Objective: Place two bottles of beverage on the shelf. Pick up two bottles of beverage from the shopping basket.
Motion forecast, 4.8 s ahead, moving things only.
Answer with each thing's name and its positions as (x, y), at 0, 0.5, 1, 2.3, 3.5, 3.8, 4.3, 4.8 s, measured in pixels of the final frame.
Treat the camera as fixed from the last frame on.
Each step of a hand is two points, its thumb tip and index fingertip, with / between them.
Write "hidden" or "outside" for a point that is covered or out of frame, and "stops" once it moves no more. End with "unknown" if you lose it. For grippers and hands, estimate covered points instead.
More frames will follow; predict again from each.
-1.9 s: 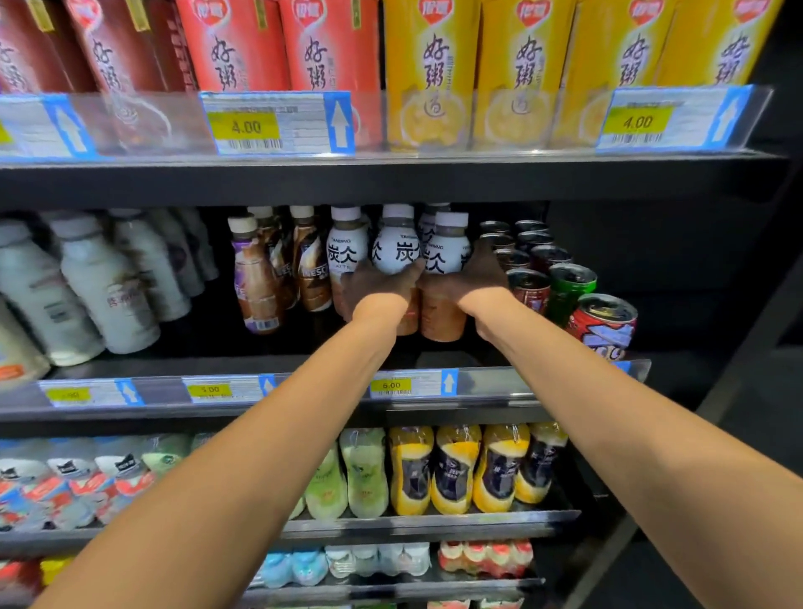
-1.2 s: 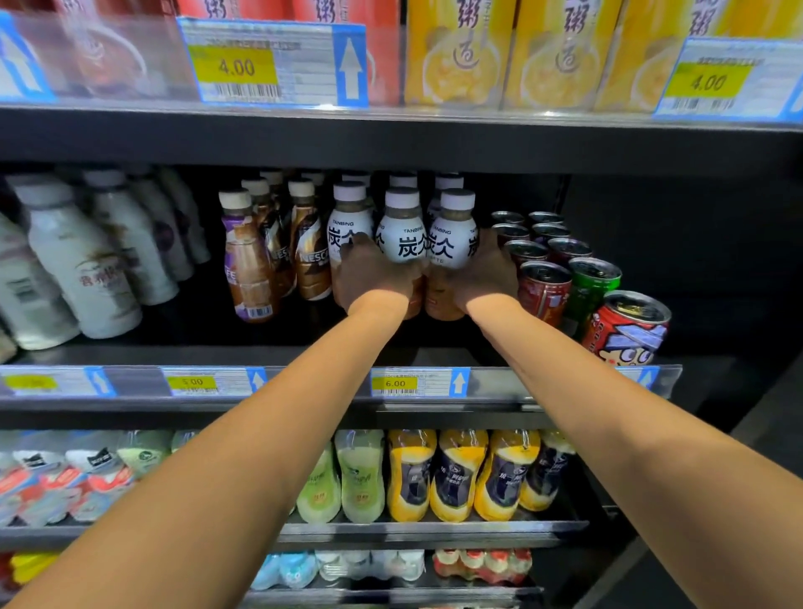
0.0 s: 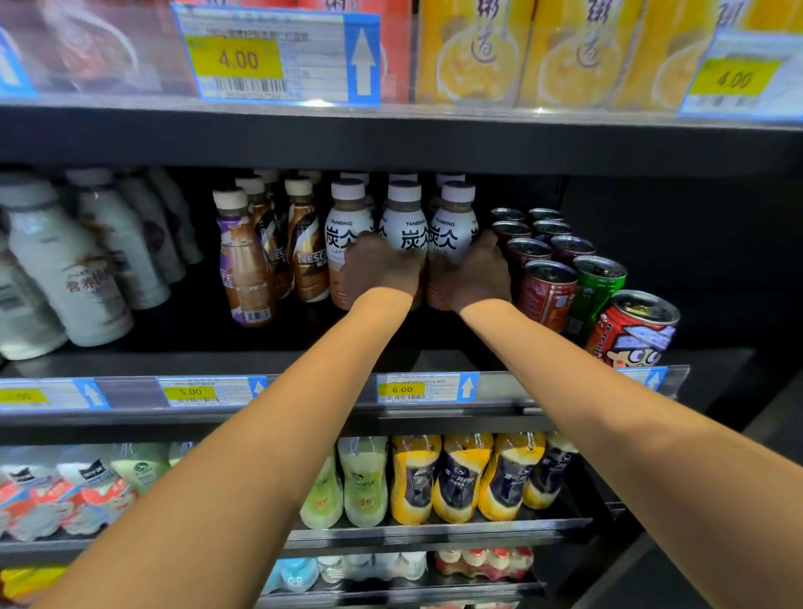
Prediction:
white and orange Tanbing coffee bottle: (404, 244) (398, 227) stops
left hand: (417, 245)/(380, 250) (597, 328)/(564, 347) outside outside outside outside outside outside
right hand: (434, 251)/(478, 241) (587, 345)/(596, 358) outside outside outside outside outside outside

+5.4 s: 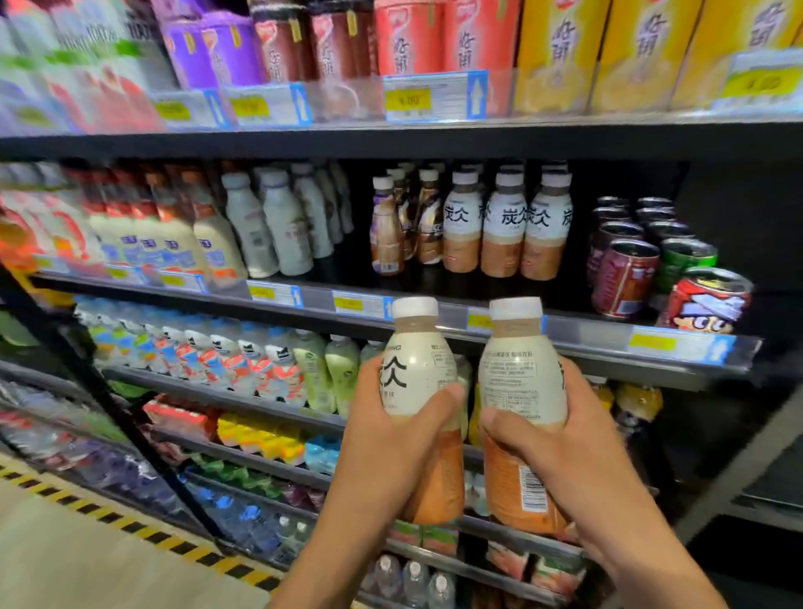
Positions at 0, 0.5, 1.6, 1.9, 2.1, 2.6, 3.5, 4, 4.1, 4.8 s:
white and orange Tanbing coffee bottle: (422, 409) (432, 264) (456, 237) (456, 235) (455, 234) (456, 234) hidden hidden hidden hidden
white and orange Tanbing coffee bottle: (523, 414) (502, 268) (499, 240) (497, 238) (495, 237) (495, 236) hidden hidden hidden hidden
left hand: (460, 384)/(425, 360) (459, 239)/(437, 235) (477, 242)/(441, 216) unknown
right hand: (480, 415)/(507, 362) (470, 264)/(497, 236) (474, 249)/(513, 227) unknown

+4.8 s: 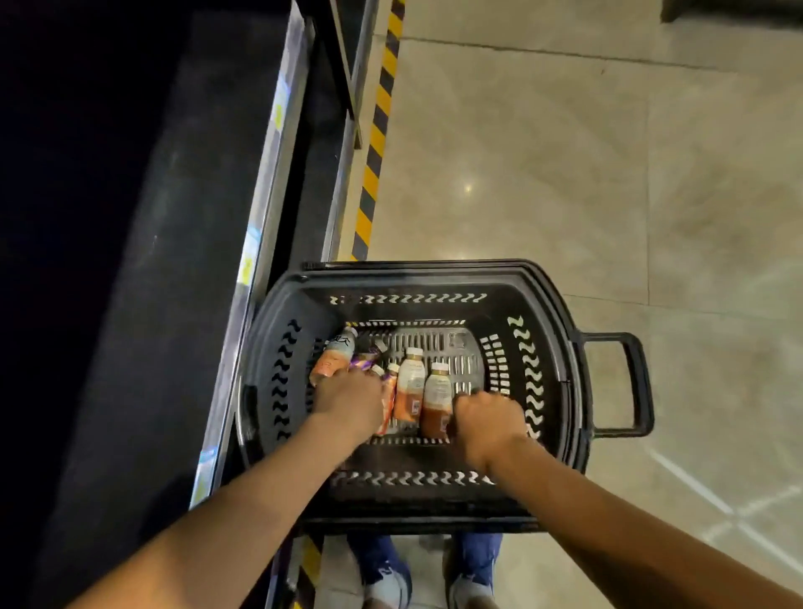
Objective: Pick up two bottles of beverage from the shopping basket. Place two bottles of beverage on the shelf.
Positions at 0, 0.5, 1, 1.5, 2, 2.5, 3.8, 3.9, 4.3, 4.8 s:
white and orange Tanbing coffee bottle: (333, 357) (330, 358) (364, 395) outside hidden hidden hidden hidden hidden hidden
white and orange Tanbing coffee bottle: (437, 402) (436, 390) (438, 407) outside hidden hidden hidden hidden hidden hidden
left hand: (377, 391)/(370, 385) (347, 356)/(345, 328) (391, 399)/(362, 366) outside/(358, 436) unknown
right hand: (466, 439)/(462, 416) (423, 375)/(448, 392) (434, 374)/(433, 388) (665, 494)/(548, 470) unknown

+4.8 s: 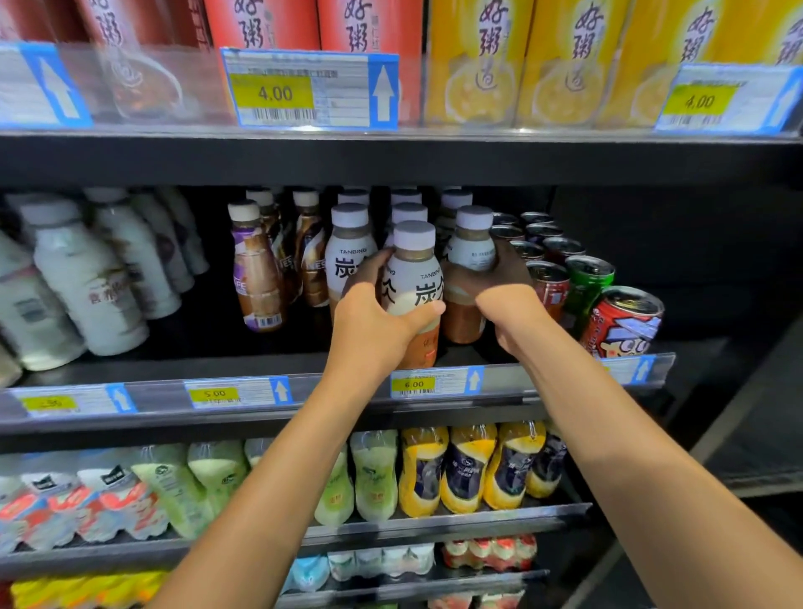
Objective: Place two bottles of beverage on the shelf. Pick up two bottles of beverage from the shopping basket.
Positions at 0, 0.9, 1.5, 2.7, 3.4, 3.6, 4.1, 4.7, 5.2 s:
white and orange Tanbing coffee bottle: (468, 274) (464, 268) (464, 256) stops
left hand: (443, 301)/(395, 271) (453, 303)/(404, 276) (600, 378)/(581, 373) outside outside outside outside outside outside
right hand: (434, 260)/(461, 248) (434, 260)/(467, 251) (627, 383)/(634, 421) outside outside outside outside outside outside

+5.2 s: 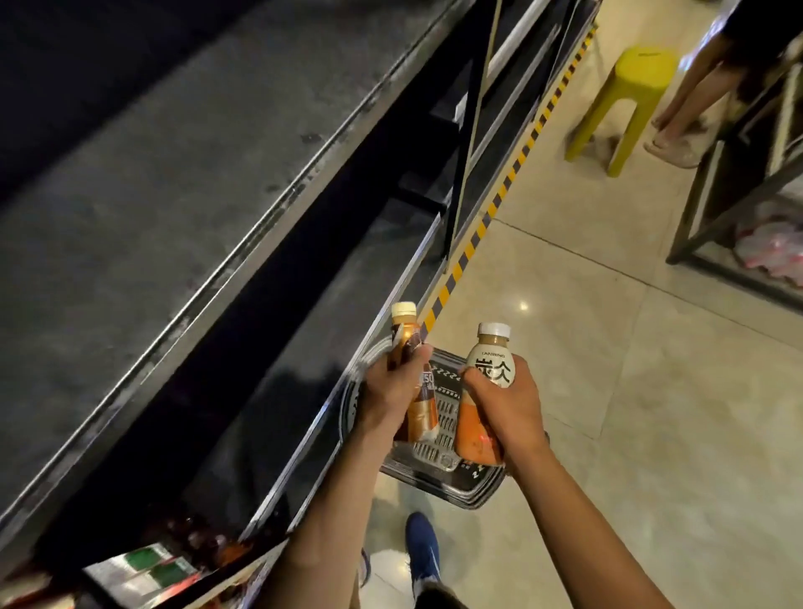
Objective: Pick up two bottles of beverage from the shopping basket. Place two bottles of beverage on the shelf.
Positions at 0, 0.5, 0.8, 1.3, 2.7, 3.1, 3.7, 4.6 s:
white and orange Tanbing coffee bottle: (486, 393) outside hidden hidden hidden hidden hidden hidden
brown Nescafe bottle: (413, 373) outside hidden hidden hidden hidden hidden hidden
left hand: (428, 346)/(425, 361) outside unknown
right hand: (462, 370)/(484, 358) (27, 558)/(81, 460) unknown

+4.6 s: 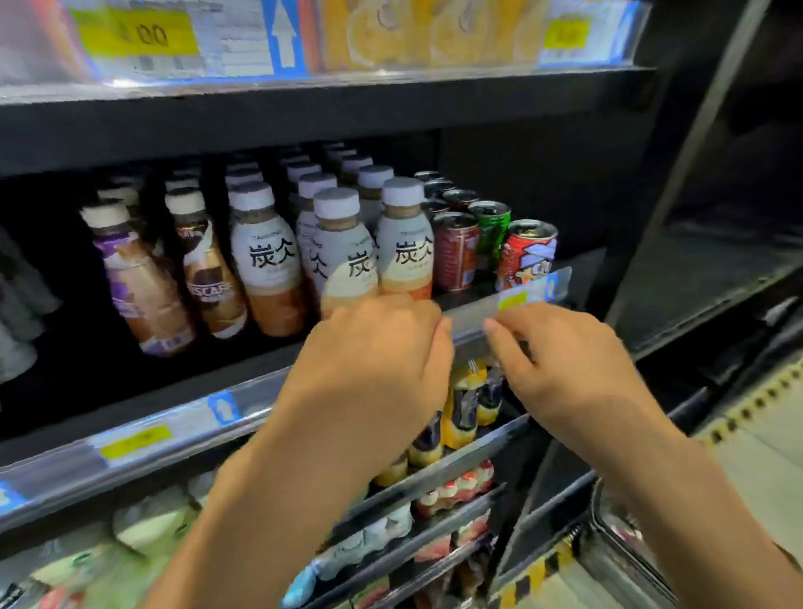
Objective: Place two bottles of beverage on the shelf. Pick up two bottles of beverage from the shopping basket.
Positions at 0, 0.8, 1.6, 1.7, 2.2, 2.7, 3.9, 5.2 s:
purple and brown Nescafe bottle: hidden (617, 534) (617, 534) (617, 534) (614, 531) (682, 525) (785, 323) (190, 412)
purple and brown Nescafe bottle: hidden (626, 561) (626, 561) (626, 561) (622, 565) (707, 555) outside (297, 361)
left hand: (451, 306)/(425, 348) (760, 469)/(748, 475) (662, 521)/(652, 519) (652, 528)/(640, 527) (622, 542)/(613, 523) (702, 522)/(689, 524) outside/(784, 315) (220, 363)/(193, 370)
right hand: (484, 316)/(492, 345) outside (673, 552)/(673, 551) (653, 552)/(654, 558) (620, 556)/(629, 572) (692, 535)/(702, 549) outside (230, 393)/(262, 328)

